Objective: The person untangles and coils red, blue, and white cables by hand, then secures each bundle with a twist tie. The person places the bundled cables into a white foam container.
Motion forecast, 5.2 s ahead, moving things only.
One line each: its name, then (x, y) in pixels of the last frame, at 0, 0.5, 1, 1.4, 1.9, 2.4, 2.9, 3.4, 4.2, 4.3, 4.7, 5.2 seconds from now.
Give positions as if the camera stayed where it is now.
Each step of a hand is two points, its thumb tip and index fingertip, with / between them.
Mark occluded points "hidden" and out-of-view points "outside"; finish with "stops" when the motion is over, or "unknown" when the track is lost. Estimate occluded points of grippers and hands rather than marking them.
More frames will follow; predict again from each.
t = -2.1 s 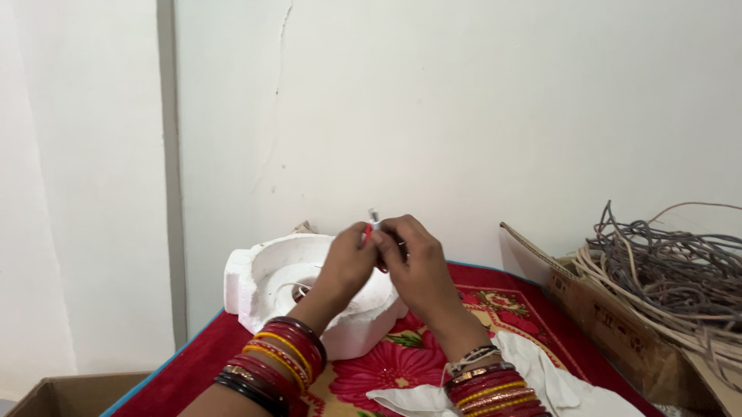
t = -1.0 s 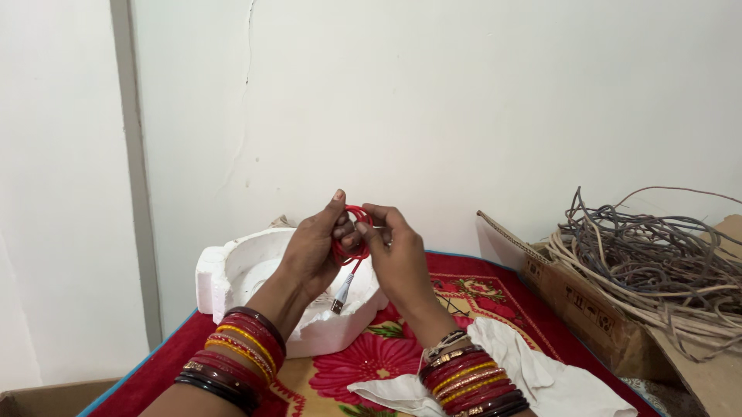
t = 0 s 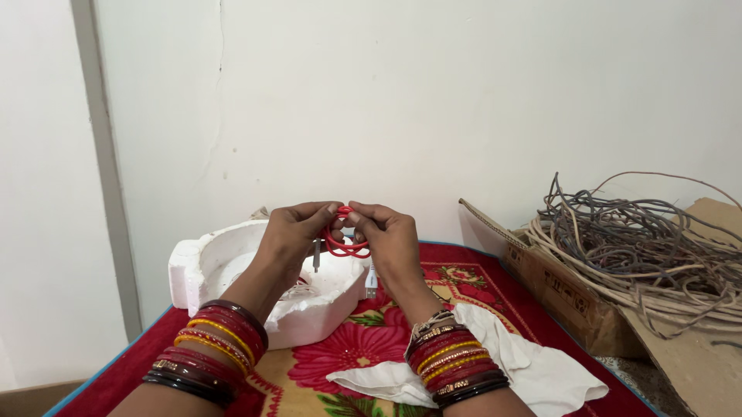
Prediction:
red cable with white plugs: (345, 237) (341, 244) (347, 248) (345, 249) (354, 240) (359, 234) (356, 236) (357, 235) (366, 234) (364, 237) (357, 242) (355, 242)
thin twist tie: hidden hidden hidden hidden (326, 199) (338, 213) (337, 217) (339, 225) (342, 227) (343, 227) (344, 228) (345, 213)
left hand: (332, 204)/(343, 210) (333, 212)/(340, 212) (294, 270)/(305, 263) (299, 267)/(304, 264) (315, 213)/(322, 208) (335, 222)/(337, 227) (344, 244)/(355, 240) (342, 234)/(343, 244) (338, 251)/(344, 257) (339, 247)/(345, 255) (345, 239)/(346, 244) (338, 237)/(346, 239)
right hand: (350, 215)/(347, 204) (345, 223)/(341, 213) (356, 232)/(350, 227) (355, 231)/(347, 226) (361, 223)/(353, 216) (368, 218)/(355, 206) (366, 220)/(354, 210) (365, 215)/(353, 208) (373, 216)/(363, 206) (370, 217)/(360, 209) (367, 224)/(354, 216) (363, 227)/(356, 218)

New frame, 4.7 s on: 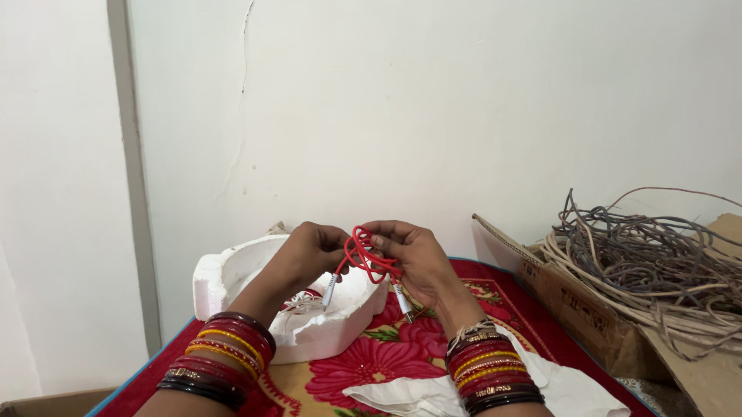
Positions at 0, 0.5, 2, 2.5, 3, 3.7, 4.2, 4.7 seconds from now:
red cable with white plugs: (368, 255) (365, 255) (366, 271) (367, 269) (382, 271) (385, 274) (387, 265) (384, 273)
left hand: (355, 252)/(357, 257) (348, 250)/(357, 252) (353, 243)/(365, 235) (354, 240)/(359, 232) (359, 259)/(370, 250) (360, 257)/(360, 252) (353, 249)/(356, 241) (352, 254)/(355, 253)
right hand: (378, 238)/(365, 230) (374, 240)/(366, 232) (368, 245)/(361, 250) (366, 248)/(358, 253) (375, 252)/(367, 262) (381, 250)/(368, 260) (379, 244)/(366, 254) (373, 257)/(364, 263)

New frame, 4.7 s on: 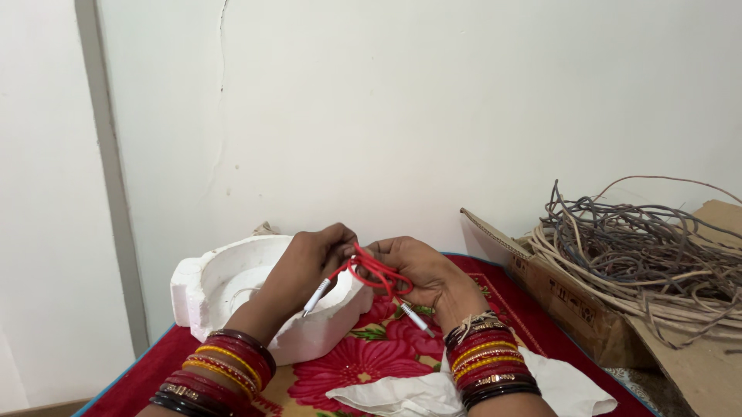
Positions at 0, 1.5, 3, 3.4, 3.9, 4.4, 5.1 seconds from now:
red cable with white plugs: (377, 270) (388, 261) (381, 258) (378, 259) (366, 274) (387, 258) (379, 262)
left hand: (344, 252)/(347, 251) (349, 250)/(352, 243) (350, 229)/(351, 238) (348, 229)/(348, 228) (352, 239)/(348, 241) (353, 243)/(353, 232) (347, 252)/(351, 243)
right hand: (365, 254)/(356, 261) (376, 247)/(366, 255) (368, 248)/(357, 245) (369, 246)/(360, 243) (357, 255)/(348, 264) (375, 248)/(361, 247) (369, 250)/(359, 251)

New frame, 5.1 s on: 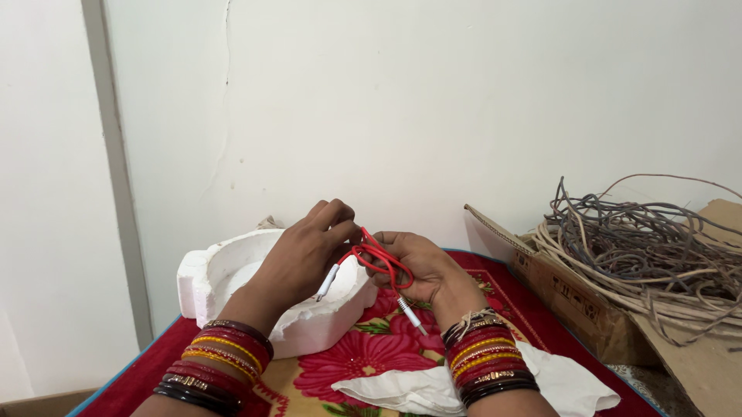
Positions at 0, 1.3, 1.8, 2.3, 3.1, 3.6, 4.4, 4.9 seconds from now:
red cable with white plugs: (381, 258) (375, 271) (380, 283) (386, 255) (387, 253) (370, 264) (372, 248) (370, 258)
thin twist tie: hidden hidden (360, 261) (372, 224) (365, 231) hidden hidden hidden
left hand: (349, 247)/(353, 238) (348, 268)/(353, 256) (351, 259)/(356, 260) (349, 247)/(366, 234) (346, 242)/(363, 227) (335, 253)/(345, 239) (351, 227)/(356, 224) (345, 235)/(347, 228)
right hand: (371, 246)/(361, 246) (366, 251)/(362, 258) (368, 269)/(365, 274) (377, 242)/(366, 242) (376, 239)/(363, 244) (363, 241)/(356, 252) (371, 225)/(364, 224) (363, 235)/(359, 239)

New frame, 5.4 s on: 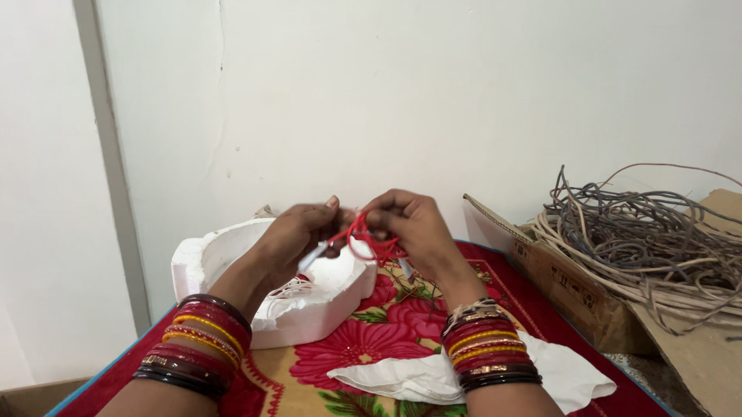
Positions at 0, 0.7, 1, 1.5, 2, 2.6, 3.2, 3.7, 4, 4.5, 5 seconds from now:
red cable with white plugs: (370, 239) (370, 259) (362, 245) (378, 239) (359, 263) (375, 239) (373, 238) (378, 239) (368, 269) (376, 243) (366, 250)
thin twist tie: hidden hidden hidden (364, 215) (347, 238) (359, 215) (358, 211) (356, 218) (356, 216) (356, 214) (353, 221)
left hand: (337, 204)/(351, 222) (343, 227)/(343, 238) (338, 214)/(345, 225) (355, 215)/(359, 213) (349, 223)/(338, 251) (351, 214)/(354, 212) (349, 217)/(350, 215) (347, 216)/(347, 213) (346, 231)/(339, 250) (346, 218)/(359, 227) (346, 223)/(341, 232)
right hand: (370, 218)/(365, 217) (362, 233)/(358, 236) (362, 223)/(357, 222) (380, 208)/(368, 217) (356, 239)/(352, 239) (377, 209)/(364, 218) (375, 211)/(367, 211) (375, 212)/(361, 223) (360, 244)/(352, 243) (375, 214)/(360, 220) (363, 222)/(350, 225)

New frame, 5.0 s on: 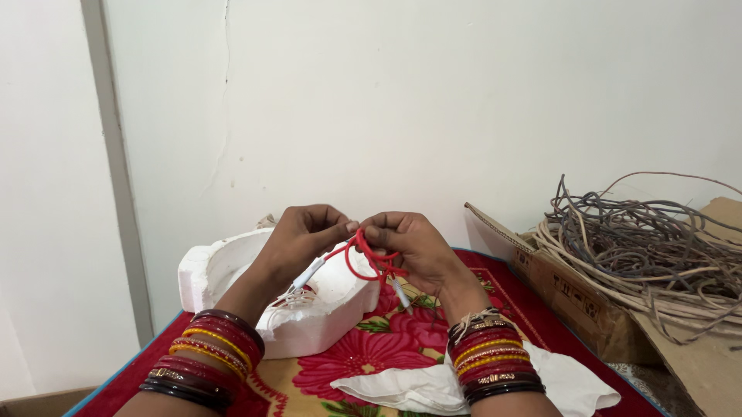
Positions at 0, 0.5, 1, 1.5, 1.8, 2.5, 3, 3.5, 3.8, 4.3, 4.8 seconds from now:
red cable with white plugs: (371, 256) (365, 267) (375, 276) (377, 273) (363, 270) (381, 261) (363, 282) (358, 257) (367, 266) (361, 275) (353, 282)
thin twist tie: (358, 227) (355, 233) hidden hidden hidden hidden hidden (356, 228) (364, 234) (358, 245) (342, 252)
left hand: (351, 229)/(346, 238) (347, 223)/(349, 244) (360, 233)/(359, 245) (358, 234)/(355, 247) (348, 238)/(336, 252) (359, 230)/(367, 235) (359, 245)/(348, 261) (350, 223)/(352, 220) (365, 242)/(358, 226) (356, 234)/(352, 239) (340, 246)/(329, 256)
right hand: (368, 229)/(355, 231) (361, 241)/(354, 244) (367, 245)/(356, 253) (365, 242)/(353, 254) (355, 248)/(349, 254) (372, 235)/(359, 244) (357, 260)/(365, 255) (358, 239)/(359, 230) (366, 239)/(364, 230) (363, 250)/(366, 243) (345, 272)/(349, 261)

